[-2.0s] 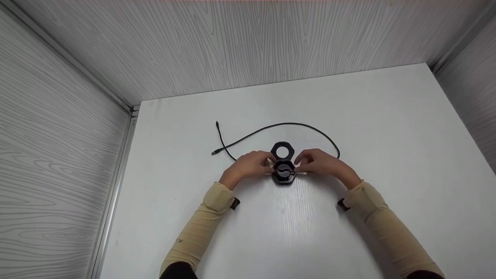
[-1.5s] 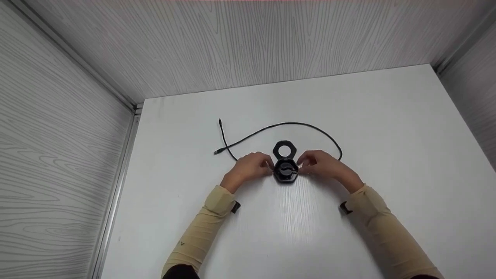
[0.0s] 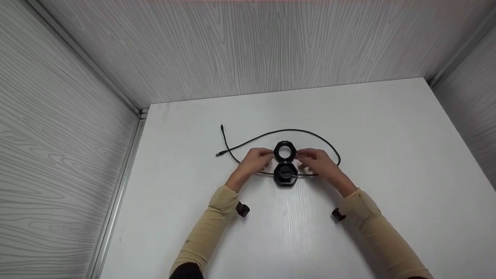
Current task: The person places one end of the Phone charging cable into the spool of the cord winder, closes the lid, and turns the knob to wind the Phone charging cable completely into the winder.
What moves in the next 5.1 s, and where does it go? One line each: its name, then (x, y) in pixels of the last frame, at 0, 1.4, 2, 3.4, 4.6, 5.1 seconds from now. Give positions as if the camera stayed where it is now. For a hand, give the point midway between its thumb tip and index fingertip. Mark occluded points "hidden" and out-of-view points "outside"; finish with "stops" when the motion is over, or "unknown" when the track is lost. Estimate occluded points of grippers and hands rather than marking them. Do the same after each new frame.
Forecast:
left hand: (272, 152) (275, 170) (275, 170) (248, 146) (273, 172) (275, 176)
right hand: (294, 152) (292, 165) (293, 166) (275, 169) (276, 173) (280, 175)

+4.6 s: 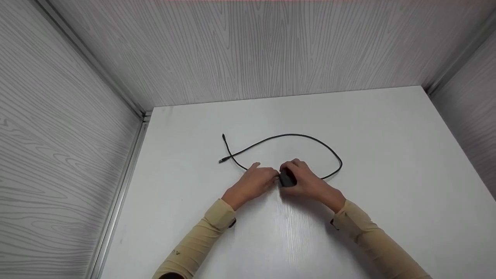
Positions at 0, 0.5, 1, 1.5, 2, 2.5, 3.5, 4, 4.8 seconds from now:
black cord winder: (288, 177) (291, 180) (290, 180) (299, 179) (304, 177) (311, 176) (324, 160) (333, 154) (360, 140)
black phone charging cable: (342, 164) (344, 163) (343, 163) (337, 166) (337, 167) (338, 167) (311, 156) (316, 149) (376, 159)
left hand: (275, 175) (277, 179) (275, 179) (264, 179) (263, 180) (263, 180) (254, 154) (263, 145) (264, 168)
right hand: (279, 176) (282, 178) (281, 179) (289, 177) (293, 177) (300, 176) (309, 153) (316, 147) (346, 127)

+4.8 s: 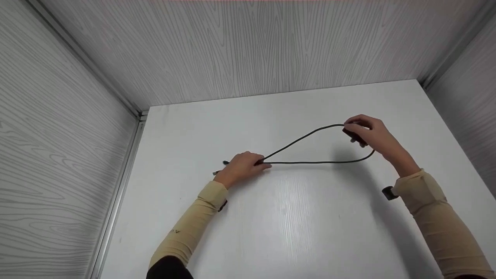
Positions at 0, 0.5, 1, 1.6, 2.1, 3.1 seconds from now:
black cord winder: (356, 134) (366, 133) (369, 133) (371, 135) (374, 135) (349, 135)
black phone charging cable: (372, 153) (378, 149) (381, 149) (384, 151) (386, 151) (343, 150)
left hand: (261, 165) (257, 168) (255, 164) (250, 168) (250, 168) (238, 146)
right hand: (342, 122) (353, 118) (356, 116) (359, 119) (362, 120) (333, 130)

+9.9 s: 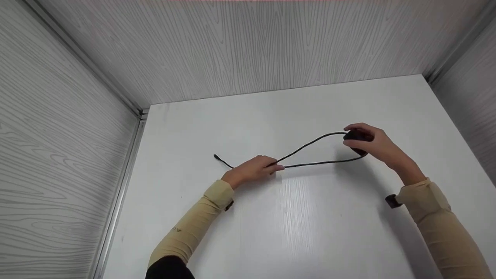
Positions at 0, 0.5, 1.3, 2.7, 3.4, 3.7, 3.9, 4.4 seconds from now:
black cord winder: (357, 142) (373, 139) (380, 142) (364, 149) (346, 154) (339, 155) (331, 158) (320, 162)
black phone charging cable: (358, 158) (377, 154) (385, 157) (368, 168) (346, 173) (338, 175) (329, 179) (318, 182)
left hand: (274, 167) (262, 165) (251, 164) (242, 148) (233, 142) (253, 140) (275, 148) (308, 160)
right hand: (342, 131) (358, 125) (368, 126) (353, 135) (335, 140) (329, 142) (322, 145) (313, 148)

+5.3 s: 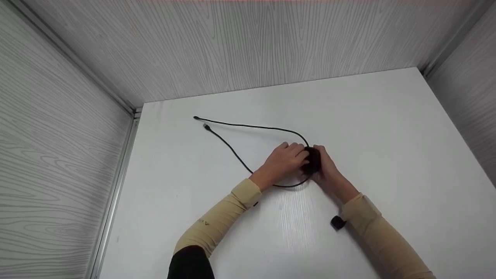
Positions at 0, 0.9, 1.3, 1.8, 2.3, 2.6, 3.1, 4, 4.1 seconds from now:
black cord winder: (311, 160) (310, 160) (305, 160) (296, 162) (301, 161) (300, 163) (298, 166) stops
black phone charging cable: (308, 179) (308, 144) (305, 144) (295, 146) (300, 144) (298, 147) (296, 150) (296, 147) (296, 146)
left hand: (304, 152) (301, 154) (295, 157) (289, 160) stops
right hand: (306, 146) (305, 146) (301, 146) (292, 148) (296, 148) (295, 149) stops

